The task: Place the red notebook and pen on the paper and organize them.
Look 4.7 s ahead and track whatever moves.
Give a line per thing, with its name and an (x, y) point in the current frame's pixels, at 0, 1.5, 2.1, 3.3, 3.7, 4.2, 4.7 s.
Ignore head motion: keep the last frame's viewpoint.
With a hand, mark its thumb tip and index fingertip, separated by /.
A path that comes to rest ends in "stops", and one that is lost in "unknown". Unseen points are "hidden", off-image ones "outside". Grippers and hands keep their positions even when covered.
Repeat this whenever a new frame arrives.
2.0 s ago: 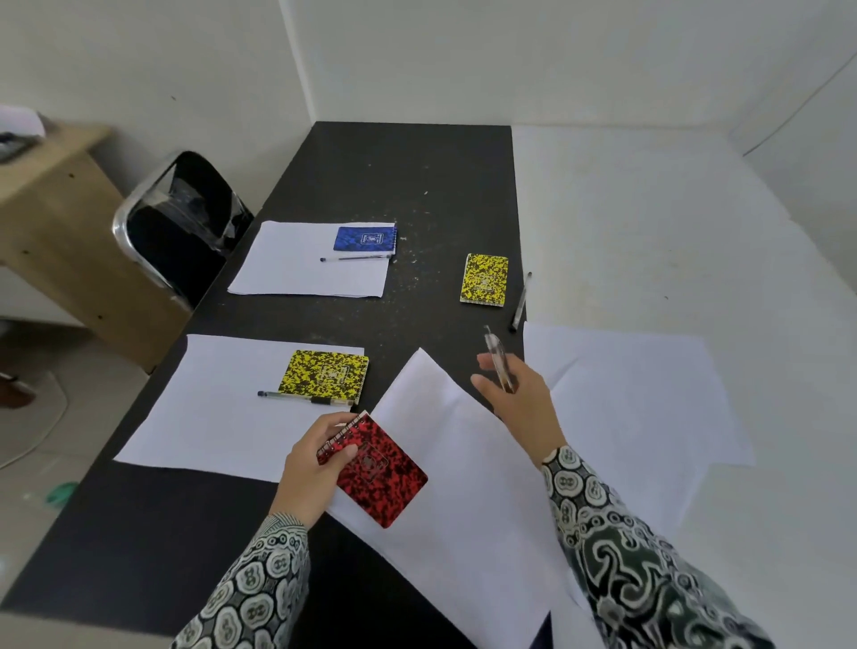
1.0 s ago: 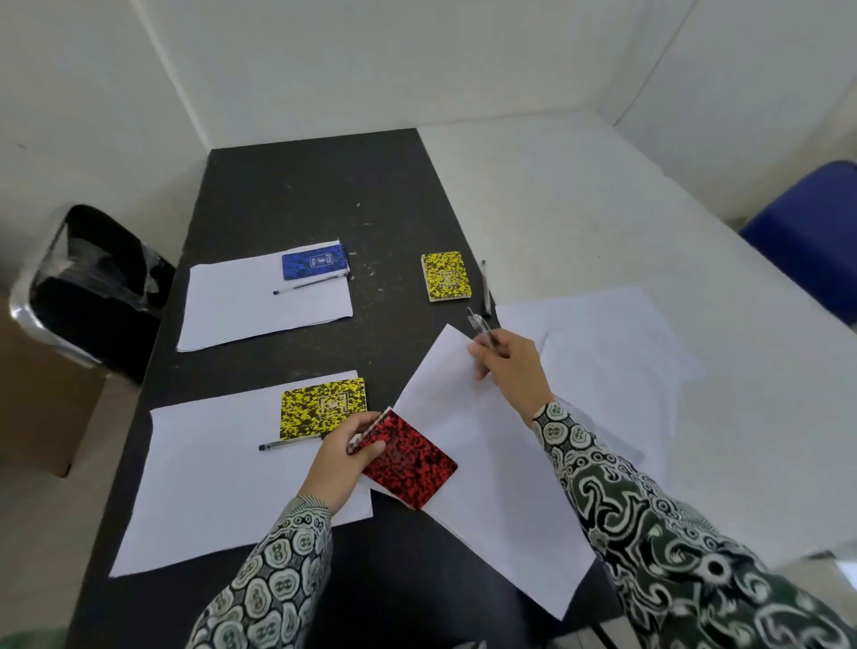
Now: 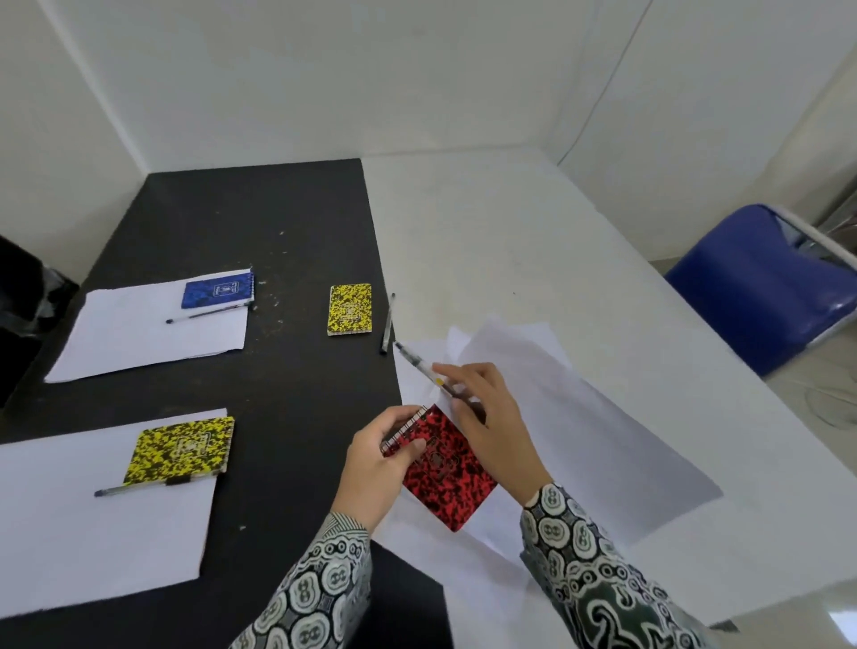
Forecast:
red patterned spiral notebook: (439, 467) (473, 486) (485, 496) (501, 517) (500, 521) (511, 524) (511, 515)
clear pen with gray grip: (435, 376) (498, 390) (499, 389) (440, 460) (438, 462) (442, 456) (454, 465)
stack of white paper: (569, 442) (523, 499) (526, 503) (532, 513) stops
left hand: (423, 440)/(432, 414) (418, 487)/(424, 460) (427, 492)/(432, 454) (428, 501)/(439, 464) (428, 502)/(435, 468) (435, 502)/(454, 460) (433, 496)/(443, 460)
right hand: (456, 399)/(431, 371) (495, 417)/(494, 411) (499, 408)/(507, 416) (463, 484)/(456, 467) (458, 487)/(456, 468) (460, 477)/(457, 462) (481, 490)/(472, 471)

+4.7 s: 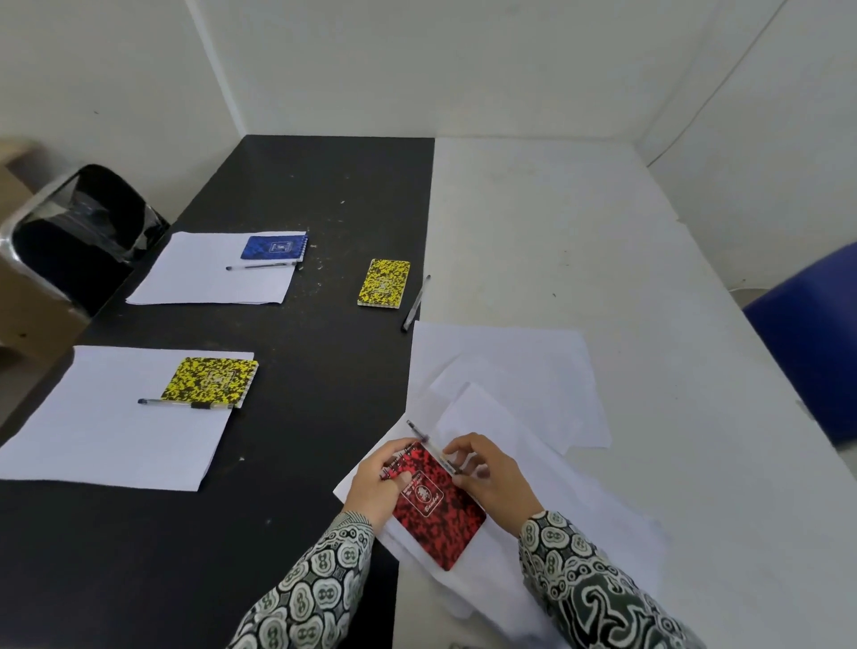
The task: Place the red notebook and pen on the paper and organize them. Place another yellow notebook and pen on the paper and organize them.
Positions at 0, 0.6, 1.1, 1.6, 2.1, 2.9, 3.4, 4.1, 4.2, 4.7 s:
red patterned spiral notebook: (433, 504) (551, 459) (643, 489) (641, 491) (655, 481) stops
clear pen with gray grip: (435, 451) (555, 420) (631, 446) (629, 447) (631, 446) stops
stack of white paper: (509, 519) (632, 463) (702, 462) (703, 457) (692, 444) stops
stack of white paper: (509, 397) (509, 397) (509, 397) (509, 397) (491, 397) (479, 400) (458, 332) (453, 303) (450, 309) (461, 339)
yellow patterned notebook: (384, 284) (384, 284) (384, 284) (384, 284) (384, 284) (384, 284) (384, 284) (364, 292) (352, 313) (344, 451)
left hand: (406, 475)/(422, 443) (527, 448)/(532, 414) (619, 473)/(613, 446) (572, 454)/(573, 444) (430, 425)/(404, 393) (428, 402)/(422, 393) (409, 349)/(409, 329) (373, 311)/(356, 307) (360, 334)/(343, 326) (357, 459)/(350, 394)
right hand: (454, 482)/(445, 460) (527, 511)/(535, 449) (624, 535)/(629, 478) (625, 487)/(625, 482) (552, 375)/(594, 354) (498, 367)/(491, 354) (508, 339)/(526, 323) (505, 362)/(507, 364) (503, 362)/(508, 365) (518, 366)/(523, 344)

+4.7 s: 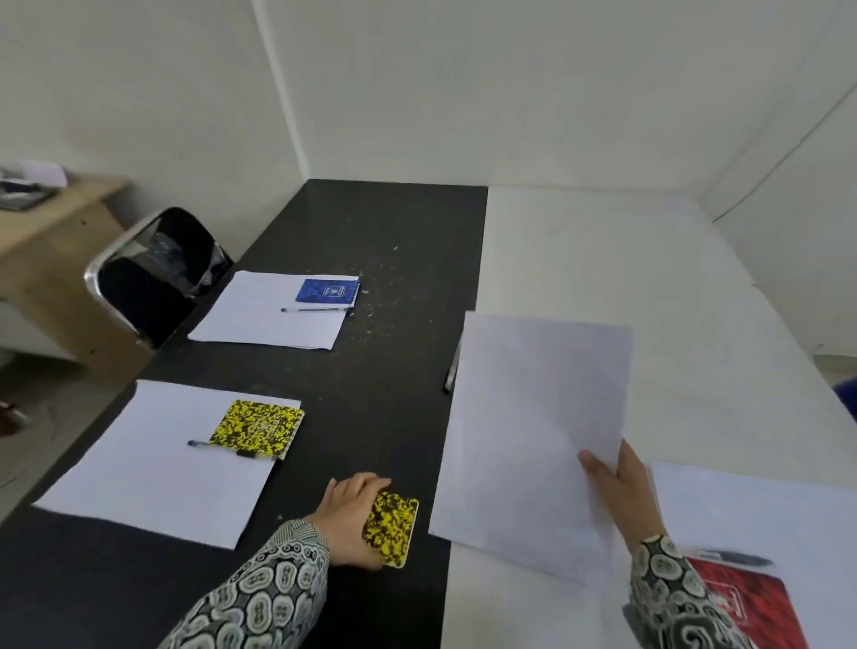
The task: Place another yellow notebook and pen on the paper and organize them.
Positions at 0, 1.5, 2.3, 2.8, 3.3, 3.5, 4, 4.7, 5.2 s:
stack of white paper: (536, 442) (557, 565) (465, 572) (462, 552) (437, 517) (460, 538) (467, 514) (470, 513) (487, 469)
yellow patterned notebook: (387, 527) (353, 526) (370, 525) (376, 523) (377, 525) (380, 526) (376, 528) (378, 543) (414, 496)
clear pen with black cap: (453, 367) (453, 367) (453, 367) (453, 367) (461, 364) (465, 395) (385, 463) (383, 495) (425, 462)
left hand: (401, 540)/(397, 461) (337, 477)/(341, 485) (336, 528)/(346, 512) (344, 521)/(356, 478) (346, 519)/(350, 462) (342, 515)/(343, 475) (346, 535)/(350, 494) (347, 555)/(343, 510) (395, 509)/(377, 462)
right hand: (583, 453)/(588, 426) (607, 553)/(611, 534) (493, 533)/(498, 525) (485, 451)/(479, 444) (460, 381)/(444, 369) (452, 387)/(453, 381) (376, 467)/(361, 457) (386, 508)/(375, 495) (478, 544)/(466, 516)

